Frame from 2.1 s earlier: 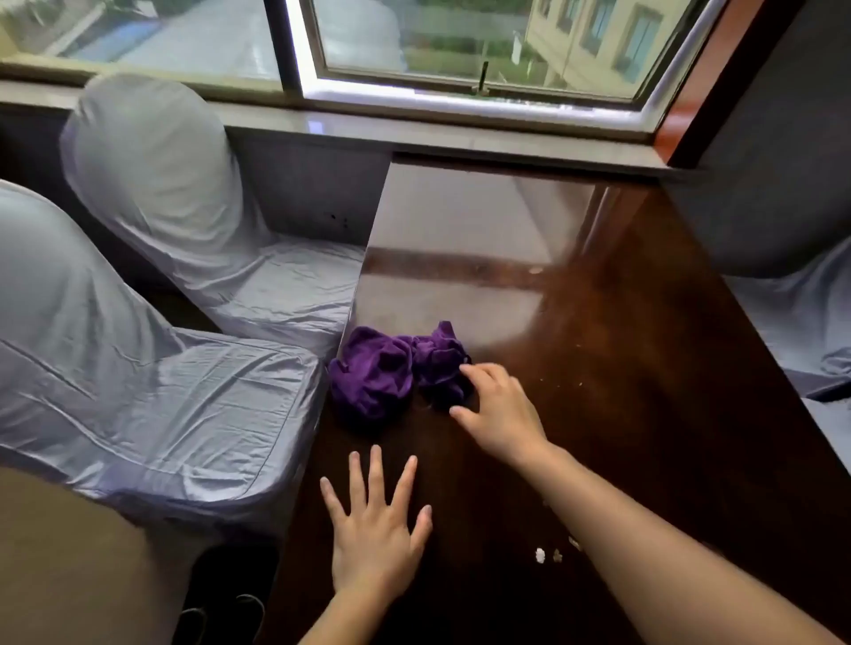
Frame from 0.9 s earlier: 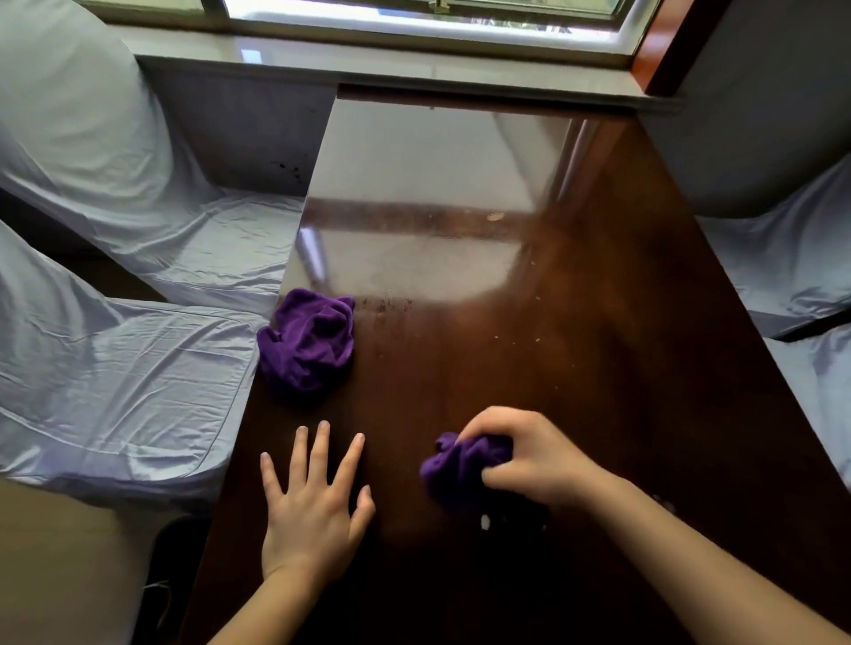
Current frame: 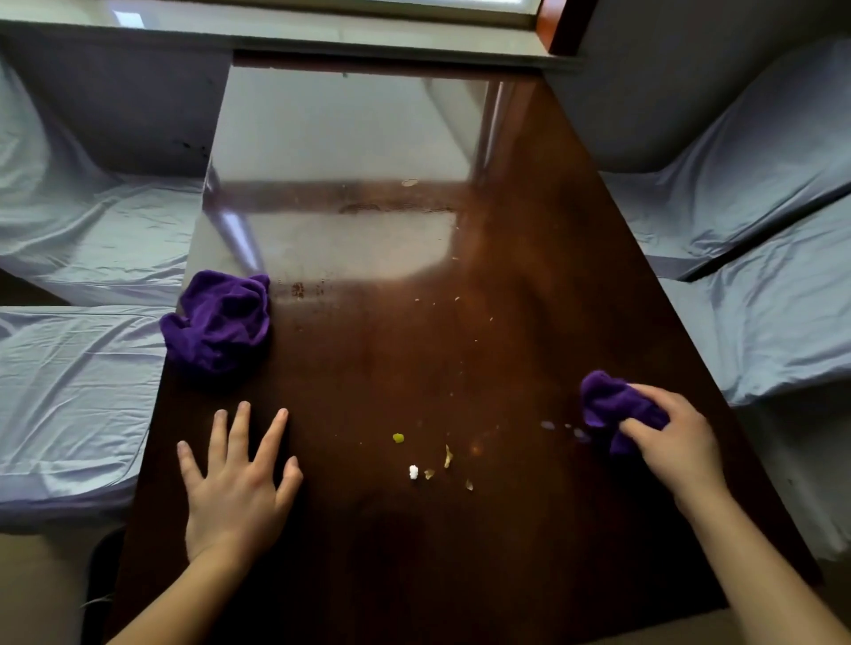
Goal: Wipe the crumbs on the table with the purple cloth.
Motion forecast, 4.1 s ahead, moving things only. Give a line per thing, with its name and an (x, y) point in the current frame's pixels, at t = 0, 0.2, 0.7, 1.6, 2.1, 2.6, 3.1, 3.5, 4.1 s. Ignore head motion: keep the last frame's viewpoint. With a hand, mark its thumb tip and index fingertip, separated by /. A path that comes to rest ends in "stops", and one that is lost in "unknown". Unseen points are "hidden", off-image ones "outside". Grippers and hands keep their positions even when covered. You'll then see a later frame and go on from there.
purple cloth: (617, 410) (592, 420) (538, 381) (510, 447) (416, 435) (341, 438) (487, 403) (376, 446) (284, 491)
left hand: (294, 465)/(279, 418) (294, 466)/(280, 417) (293, 464)/(279, 416) (275, 459)/(268, 426) (245, 461)/(252, 433) (246, 458)/(251, 433) (259, 458)/(255, 432) (203, 463)/(210, 431) (195, 506)/(192, 458)
right hand: (622, 434)/(623, 398) (574, 469)/(577, 425) (536, 390)/(543, 361) (487, 498)/(498, 452) (423, 452)/(428, 411) (348, 476)/(341, 433) (483, 438)/(491, 397) (385, 464)/(383, 427) (294, 518)/(301, 473)

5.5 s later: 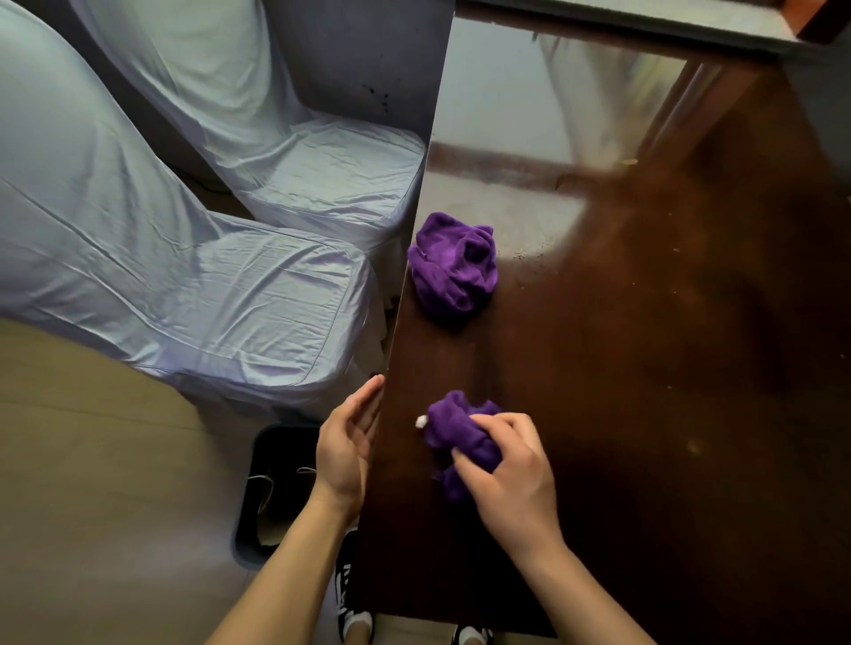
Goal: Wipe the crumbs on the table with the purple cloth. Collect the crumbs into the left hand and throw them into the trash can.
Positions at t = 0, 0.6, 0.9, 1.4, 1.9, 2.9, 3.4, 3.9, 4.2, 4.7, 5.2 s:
purple cloth: (460, 435) (521, 467) (413, 452) (492, 452) (372, 431) (376, 422) (441, 444) (453, 441) (455, 461) (416, 449) (370, 441)
small food crumbs: (422, 423) (360, 447) (356, 449) (339, 455) (334, 453) (329, 453) (331, 456) (332, 459) (331, 469) (228, 505) (175, 517)
left hand: (354, 398)/(380, 380) (347, 403)/(377, 388) (348, 410)/(377, 396) (336, 416)/(361, 398) (336, 417)/(359, 403) (338, 420)/(358, 404) (336, 420)/(359, 401) (339, 427)/(363, 410) (339, 441)/(359, 422) (239, 477)/(255, 455) (188, 490)/(210, 468)
right hand: (457, 453)/(467, 422) (509, 486)/(530, 456) (412, 461)/(421, 432) (489, 458)/(501, 438) (380, 442)/(389, 413) (388, 435)/(392, 409) (438, 453)/(446, 427) (451, 453)/(464, 425) (453, 468)/(466, 445) (411, 463)/(420, 429) (369, 466)/(372, 428)

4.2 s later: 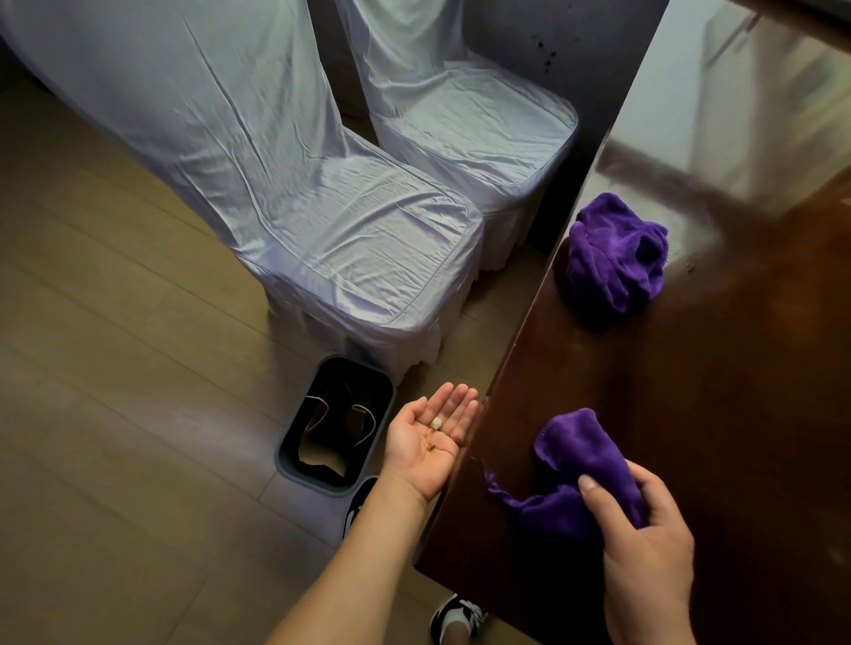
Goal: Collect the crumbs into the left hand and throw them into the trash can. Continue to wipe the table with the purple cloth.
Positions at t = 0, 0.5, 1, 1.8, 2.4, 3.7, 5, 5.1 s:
purple cloth: (581, 471) (552, 443) (508, 417) (440, 391) (442, 393) (444, 394) (631, 440) (678, 453)
small food crumbs: (436, 427) (334, 424) (280, 416) (331, 395) hidden hidden hidden hidden
left hand: (433, 399)/(457, 387) (328, 398)/(349, 382) (276, 392)/(299, 378) (306, 373)/(320, 372) (291, 352)/(319, 371) (316, 389)/(312, 364) (446, 328)/(471, 323) (520, 331)/(546, 327)
right hand: (573, 476)/(604, 460) (533, 455)/(560, 424) (486, 441)/(507, 404) (418, 400)/(428, 367) (418, 401)/(432, 367) (424, 402)/(438, 368) (655, 459)/(689, 433) (723, 470)/(753, 448)

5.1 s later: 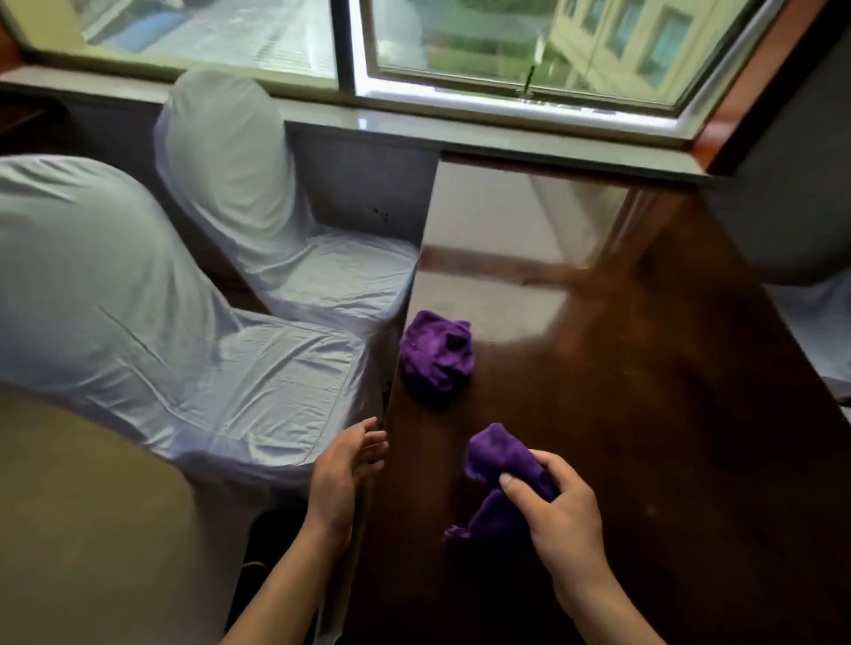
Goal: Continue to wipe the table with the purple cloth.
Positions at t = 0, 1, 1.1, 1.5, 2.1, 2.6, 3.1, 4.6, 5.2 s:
purple cloth: (503, 479) (488, 332) (496, 348) stops
purple cloth: (436, 354) (436, 354) (436, 354) (430, 340) (540, 452) (688, 447) (740, 436) (650, 379) (646, 346)
left hand: (363, 433)/(382, 423) (451, 457)/(429, 429) (452, 457)/(429, 429) (449, 455)/(428, 426) (470, 451)/(444, 423) (577, 444)/(567, 407) (576, 447)/(566, 407) (571, 451)/(560, 413) (567, 455)/(557, 417)
right hand: (504, 478)/(517, 456) (471, 356)/(478, 330) (435, 371)/(440, 336) (415, 376)/(419, 350) (515, 492)/(519, 449) (642, 469)/(667, 439) (713, 448)/(739, 429) (632, 414)/(633, 385) (625, 365)/(623, 344)

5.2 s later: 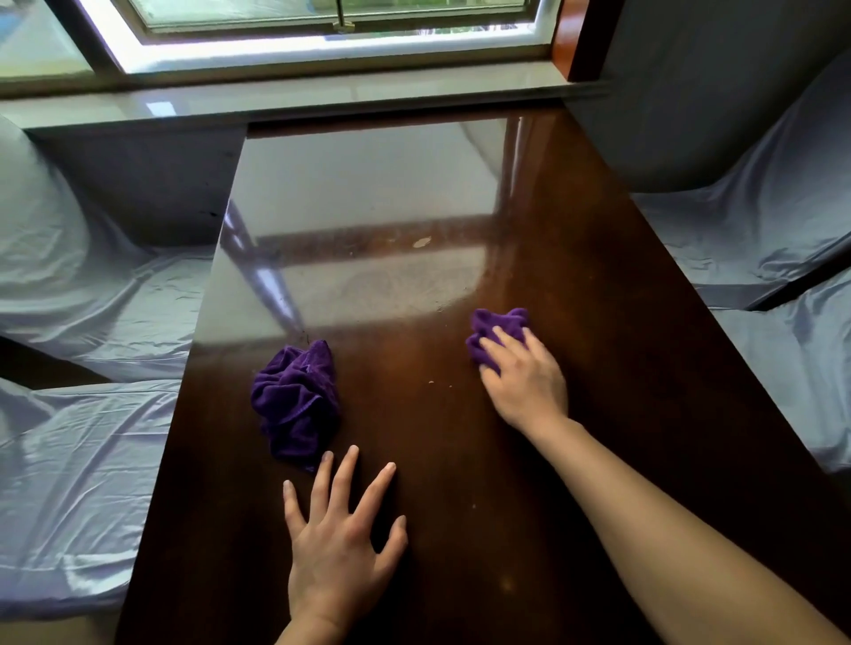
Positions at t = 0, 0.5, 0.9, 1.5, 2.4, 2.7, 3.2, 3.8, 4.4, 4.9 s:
purple cloth: (497, 336) (473, 364) (370, 387) (371, 315) (458, 306) (487, 292) (479, 275) (312, 286) (401, 262) (404, 295)
left hand: (401, 528)/(389, 471) (387, 527)/(382, 475) (386, 527)/(382, 475) (388, 528)/(383, 475) (390, 534)/(387, 480) (409, 414)/(389, 363) (406, 408)/(377, 368) (401, 421)/(373, 378) (403, 422)/(375, 373) (403, 418)/(376, 369)
right hand: (472, 371)/(471, 340) (476, 409)/(472, 368) (389, 438)/(371, 402) (368, 345)/(365, 319) (460, 331)/(459, 310) (454, 293)/(464, 278) (473, 300)/(476, 284) (315, 301)/(308, 297) (372, 263)/(364, 260) (418, 274)/(400, 250)

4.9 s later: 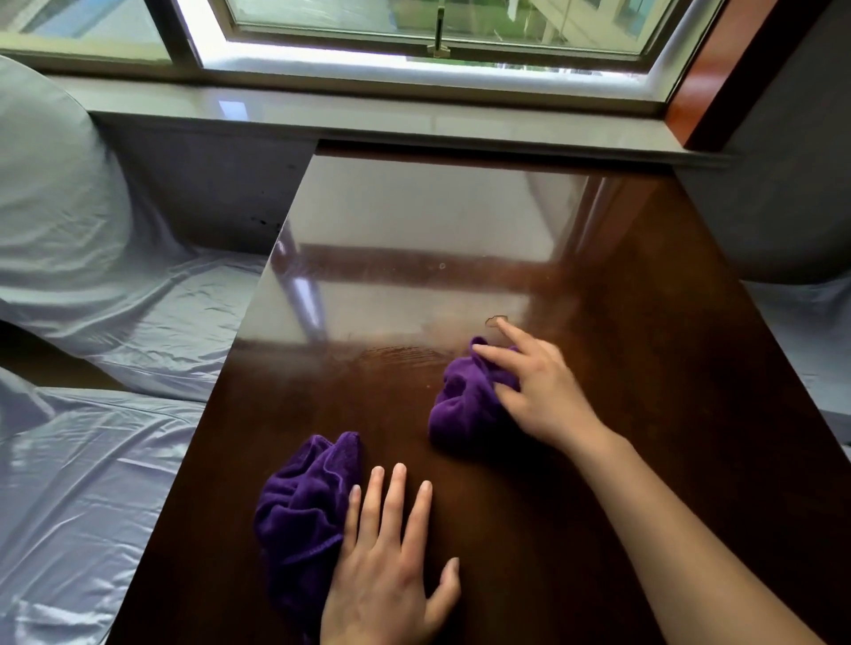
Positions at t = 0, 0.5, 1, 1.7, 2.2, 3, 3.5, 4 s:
purple cloth: (472, 399) (533, 350) (340, 339) (383, 316) (396, 353) (406, 300) (516, 317) (352, 312)
left hand: (449, 574)/(422, 491) (451, 577)/(425, 492) (442, 573)/(419, 494) (449, 582)/(424, 496) (449, 583)/(424, 499) (450, 578)/(424, 499) (448, 575)/(424, 493) (447, 555)/(420, 496)
right hand: (495, 376)/(477, 340) (510, 376)/(515, 346) (332, 371)/(332, 355) (372, 325)/(378, 315) (370, 387)/(378, 342) (401, 320)/(394, 290) (498, 333)/(500, 310) (346, 340)/(346, 329)

